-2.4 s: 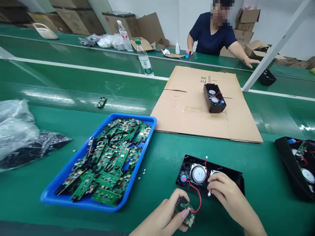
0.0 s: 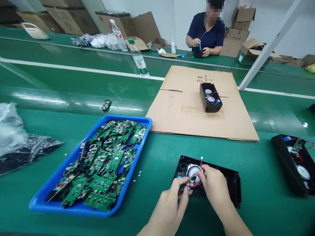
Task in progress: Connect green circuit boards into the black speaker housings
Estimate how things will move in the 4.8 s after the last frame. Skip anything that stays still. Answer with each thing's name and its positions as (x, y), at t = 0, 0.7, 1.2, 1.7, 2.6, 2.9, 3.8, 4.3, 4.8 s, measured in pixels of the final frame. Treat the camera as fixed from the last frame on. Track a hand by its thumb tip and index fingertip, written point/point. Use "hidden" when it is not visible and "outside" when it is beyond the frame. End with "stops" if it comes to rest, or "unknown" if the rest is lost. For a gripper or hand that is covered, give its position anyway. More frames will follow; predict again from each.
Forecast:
green circuit board: (188, 184) (194, 181) (194, 181) (194, 181) (198, 183) (199, 184) (193, 181) (245, 169) (266, 153)
black speaker housing: (208, 180) (208, 180) (208, 180) (208, 180) (208, 180) (208, 180) (202, 179) (264, 179) (277, 170)
left hand: (185, 187)/(190, 181) (194, 183)/(195, 177) (193, 184)/(194, 178) (193, 183)/(193, 178) (193, 188)/(201, 182) (192, 188)/(201, 183) (192, 187)/(194, 179) unknown
right hand: (200, 167)/(200, 174) (207, 186)/(199, 185) (204, 183)/(198, 187) (205, 182)/(198, 183) (206, 182)/(201, 185) (206, 183)/(203, 178) (201, 209)/(201, 170) (256, 188)/(265, 176) (271, 170)/(282, 166)

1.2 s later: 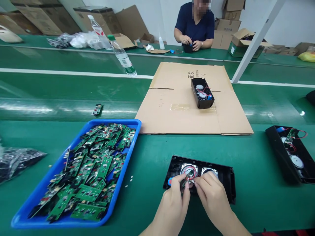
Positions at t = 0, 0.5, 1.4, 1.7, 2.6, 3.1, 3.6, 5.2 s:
green circuit board: (187, 181) (186, 182) (191, 183) (191, 184) (185, 182) (240, 163) (261, 146) hidden
black speaker housing: (200, 178) (200, 178) (200, 178) (200, 178) (197, 178) (259, 172) (272, 161) (281, 145)
left hand: (185, 185)/(187, 178) (185, 183)/(186, 178) (186, 189)/(194, 182) (185, 189)/(193, 183) (184, 188)/(187, 179) unknown
right hand: (197, 182)/(192, 187) (198, 182)/(191, 183) (199, 182)/(195, 185) (198, 183)/(196, 178) (197, 207)/(195, 169) (251, 181)/(261, 168) (266, 162)/(277, 156) unknown

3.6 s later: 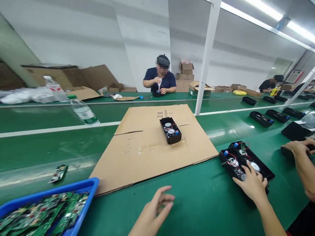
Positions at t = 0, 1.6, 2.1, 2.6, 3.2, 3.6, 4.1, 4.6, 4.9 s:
black speaker housing: (239, 173) (231, 163) stops
green circuit board: (59, 173) (59, 173) (69, 170) (79, 196) outside outside outside outside outside
black speaker housing: (170, 130) hidden outside stops
left hand: (171, 193)/(173, 185) outside (88, 165)/(85, 161) (73, 205)/(73, 205) outside outside outside outside outside

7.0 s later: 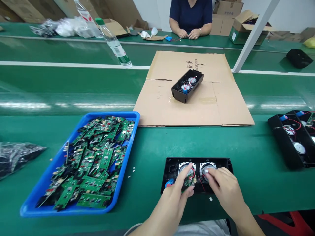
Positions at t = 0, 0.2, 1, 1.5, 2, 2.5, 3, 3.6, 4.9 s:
green circuit board: (190, 178) (189, 178) (190, 182) (187, 180) (190, 181) (190, 184) (189, 186) (186, 180) (187, 184)
left hand: (188, 186)/(191, 167) (189, 183)/(194, 170) (189, 185)/(198, 175) (187, 182)/(194, 172) (188, 183)/(197, 174) (188, 185)/(199, 180) (187, 185)/(195, 187) (186, 184)/(191, 177) (186, 188)/(192, 179)
right hand: (209, 173)/(206, 173) (212, 170)/(207, 173) (200, 179)/(202, 192) (206, 169)/(201, 170) (198, 176)/(198, 187) (196, 179)/(198, 189) (195, 182)/(193, 179) (202, 191)/(201, 197) (198, 178)/(196, 186)

